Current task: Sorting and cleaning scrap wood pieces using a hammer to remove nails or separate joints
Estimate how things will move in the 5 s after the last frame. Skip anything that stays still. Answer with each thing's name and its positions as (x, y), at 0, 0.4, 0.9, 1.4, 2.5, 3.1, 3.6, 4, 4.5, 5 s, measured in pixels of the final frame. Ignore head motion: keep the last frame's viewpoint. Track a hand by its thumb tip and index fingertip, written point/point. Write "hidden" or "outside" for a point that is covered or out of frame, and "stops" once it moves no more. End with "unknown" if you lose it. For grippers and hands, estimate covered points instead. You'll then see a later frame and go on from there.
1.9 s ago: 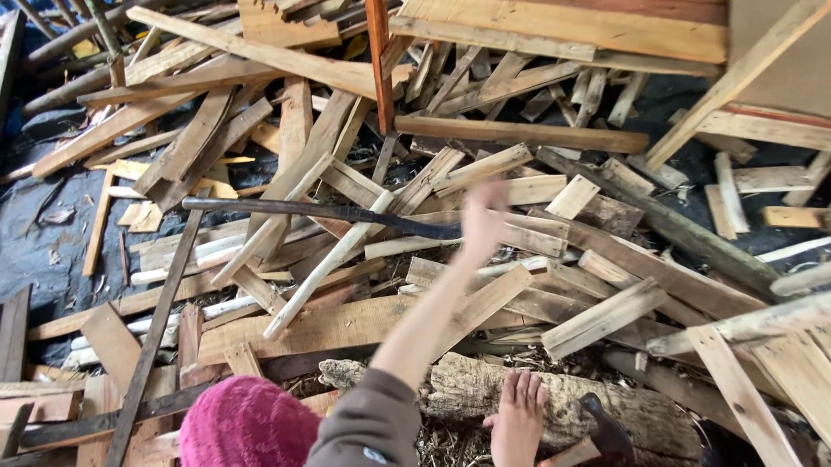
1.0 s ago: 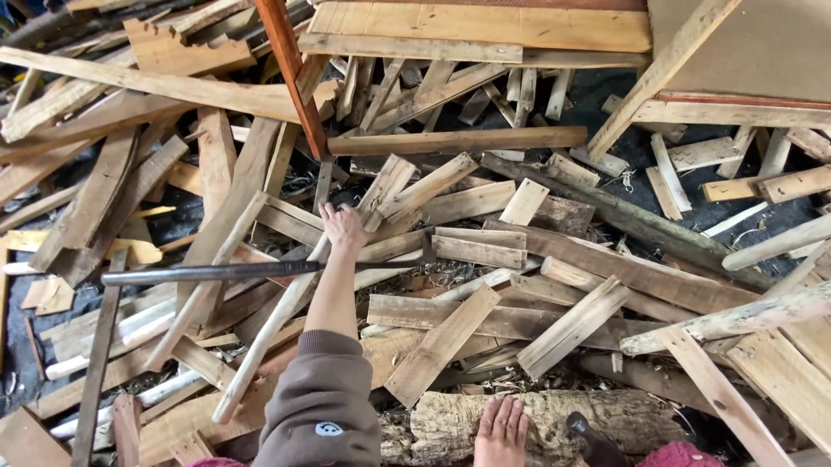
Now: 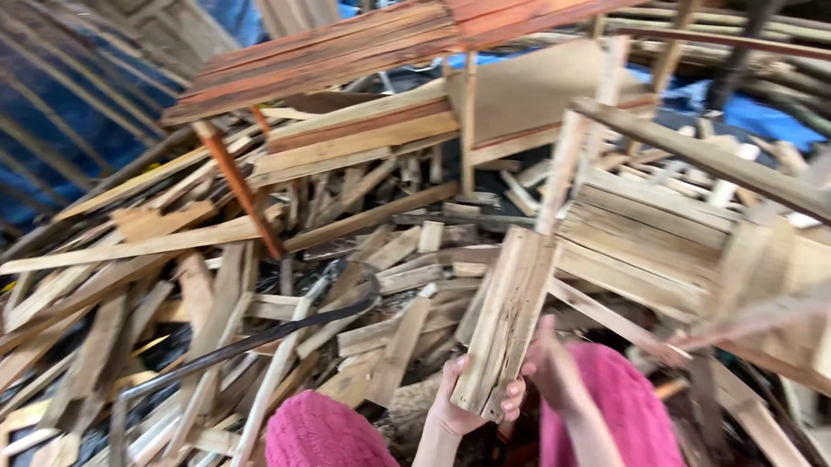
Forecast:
short cracked wooden plank: (506, 322) (779, 427) outside outside outside outside outside outside stops
left hand: (464, 358)/(530, 369) (612, 457)/outside (576, 410)/(614, 420) (574, 405)/(613, 413) (574, 407)/(613, 415) (573, 405)/(612, 413) stops
right hand: (545, 321)/(499, 329) outside/(789, 452) outside outside outside outside outside outside outside outside

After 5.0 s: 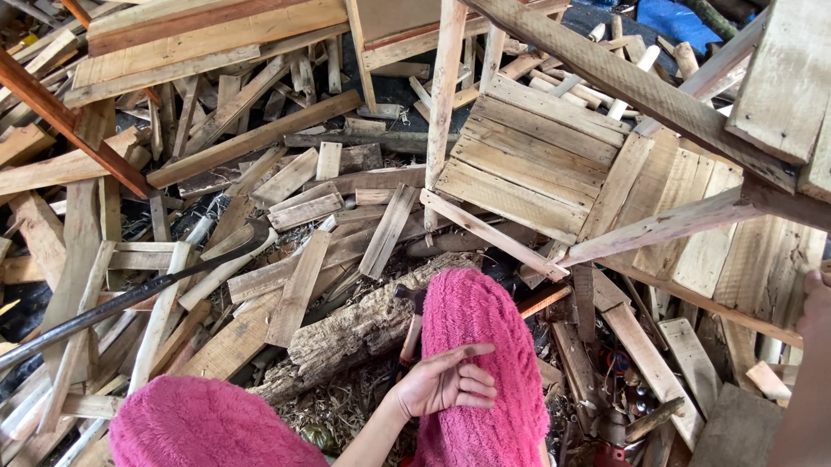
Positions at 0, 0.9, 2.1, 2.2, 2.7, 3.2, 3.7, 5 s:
short cracked wooden plank: (792, 275) (792, 275) (768, 348) (763, 363) (473, 321) (252, 345) (246, 325) (277, 315)
left hand: (459, 345)/(495, 348) (458, 346)/(494, 349) (457, 338)/(493, 342) (461, 347)/(493, 346) (377, 370)/(429, 337) (238, 352)/(252, 333) (250, 345)/(259, 339) (272, 313)/(280, 318)

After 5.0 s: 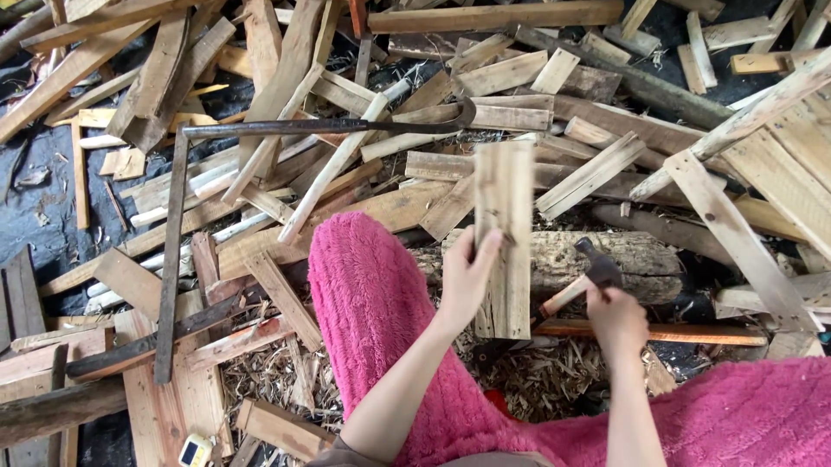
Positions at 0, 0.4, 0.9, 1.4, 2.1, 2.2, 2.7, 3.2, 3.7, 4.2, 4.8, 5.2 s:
short cracked wooden plank: (504, 240) (512, 254) (534, 283) (527, 285) (526, 283) (524, 282) (521, 283) (518, 278) (524, 288) stops
claw hammer with black grip: (552, 306) (564, 293) (615, 307) (599, 326) (613, 310) (598, 323) (593, 322) (586, 320) (602, 316) (586, 318) (574, 305) (576, 303)
left hand: (503, 236)/(503, 244) (512, 262)/(504, 243) (531, 291)/(523, 258) (520, 289)/(526, 269) (504, 283)/(513, 261) (510, 283)/(517, 266) (510, 283)/(516, 268) (509, 280)/(516, 264) (511, 287)/(520, 273) (515, 287)/(524, 275) stops
right hand: (589, 294)/(596, 300) (545, 289)/(552, 297) (612, 275)/(606, 268) (588, 290)/(605, 257) (602, 283)/(622, 245) (591, 285)/(607, 255) (592, 285)/(607, 257) (579, 289)/(593, 259) (591, 283)/(605, 251) (581, 286)/(591, 264) (566, 285)/(570, 264) (567, 288)/(569, 266)

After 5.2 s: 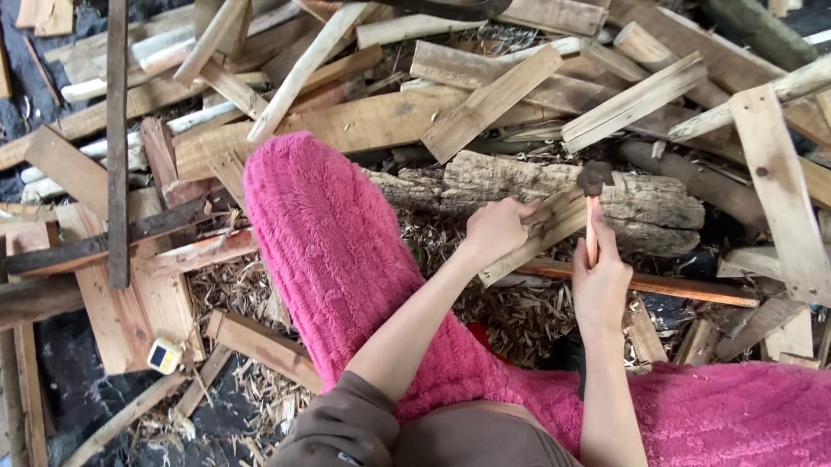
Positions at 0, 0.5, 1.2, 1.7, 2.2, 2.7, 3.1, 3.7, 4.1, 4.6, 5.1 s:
short cracked wooden plank: (535, 235) (533, 234) (537, 240) (544, 245) (533, 242) (563, 233) (588, 268) (590, 276) (574, 272) (645, 286) (644, 284)
claw hammer with black grip: (592, 262) (601, 263) (645, 301) (673, 319) (647, 307) (613, 300) (718, 296) stops
left hand: (529, 231)/(537, 219) (526, 229)/(534, 219) (529, 226)/(528, 225) (532, 234)/(523, 248) (516, 236)/(506, 247) (554, 254)/(559, 260) (572, 279)/(569, 296) (576, 293)/(573, 306) (578, 277)/(597, 297) (554, 258)/(518, 227) (565, 259)/(558, 247)
right hand: (584, 243)/(593, 219) (586, 241)/(599, 213) (618, 245)/(639, 223) (646, 261)/(678, 244) (625, 262)/(649, 258) (580, 269)/(630, 271) (700, 256)/(668, 236) (679, 246)/(675, 241) (653, 246)/(643, 242) (552, 255)/(543, 255) (532, 268)/(524, 270)

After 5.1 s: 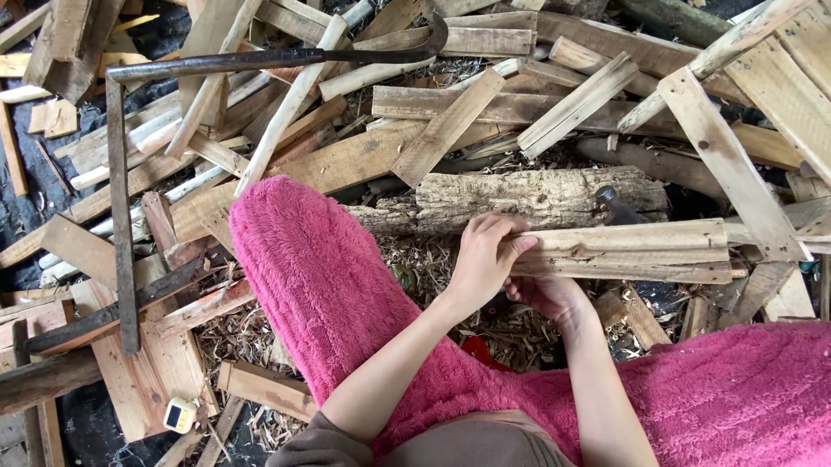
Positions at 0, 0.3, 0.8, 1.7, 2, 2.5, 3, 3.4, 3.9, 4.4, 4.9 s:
short cracked wooden plank: (617, 252) (560, 217) (522, 210) (522, 209) (512, 211) (514, 209) (510, 210) (510, 213) (514, 210) (519, 217) (513, 211)
claw hammer with black grip: (597, 221) (597, 221) (562, 231) (568, 69) (640, 52) (690, 104) (732, 140) (691, 188) (664, 208) (638, 233) (626, 226)
left hand: (534, 242)/(528, 232) (503, 223)/(500, 241) (515, 252)/(494, 210) (487, 245)/(485, 213) (482, 245)/(477, 218) (485, 241)/(474, 213) (472, 240)/(473, 209) (461, 232)/(490, 193) (471, 242)/(476, 211) stops
right hand: (514, 258)/(508, 261) (576, 260)/(590, 265) (538, 263)/(543, 272) (588, 250)/(604, 214) (609, 232)/(635, 192) (609, 230)/(628, 201) (620, 229)/(643, 202) (604, 242)/(614, 208) (595, 239)/(607, 212) (582, 241)/(590, 217) (586, 244)/(590, 228)

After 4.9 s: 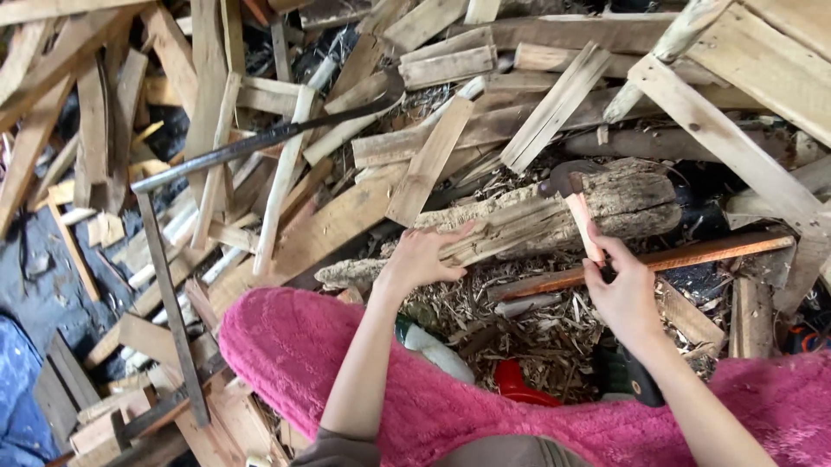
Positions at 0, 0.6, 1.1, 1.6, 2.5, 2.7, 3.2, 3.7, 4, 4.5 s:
short cracked wooden plank: (504, 233) (500, 236) (528, 233) (622, 281) (626, 324) (603, 310) (599, 291) (596, 287) (588, 305) (494, 222)
claw hammer with black grip: (601, 270) (605, 279) (622, 286) (621, 293) (619, 319) stops
left hand: (466, 278)/(467, 238) (463, 279)/(464, 234) (460, 295)/(471, 216) (530, 313)/(601, 306) (532, 373)/(597, 366) (564, 347)/(584, 335) (569, 322)/(568, 319) (558, 294)/(561, 282) (554, 287)/(540, 254) (468, 243)/(473, 195)
right hand: (589, 259)/(590, 239) (585, 265)/(590, 239) (583, 263)/(616, 233) (780, 257)/(742, 241) (771, 292)/(765, 269) (716, 265)/(721, 252) (706, 259)/(720, 253) (673, 299)/(675, 287) (685, 322)/(675, 310) (576, 272)/(613, 273)

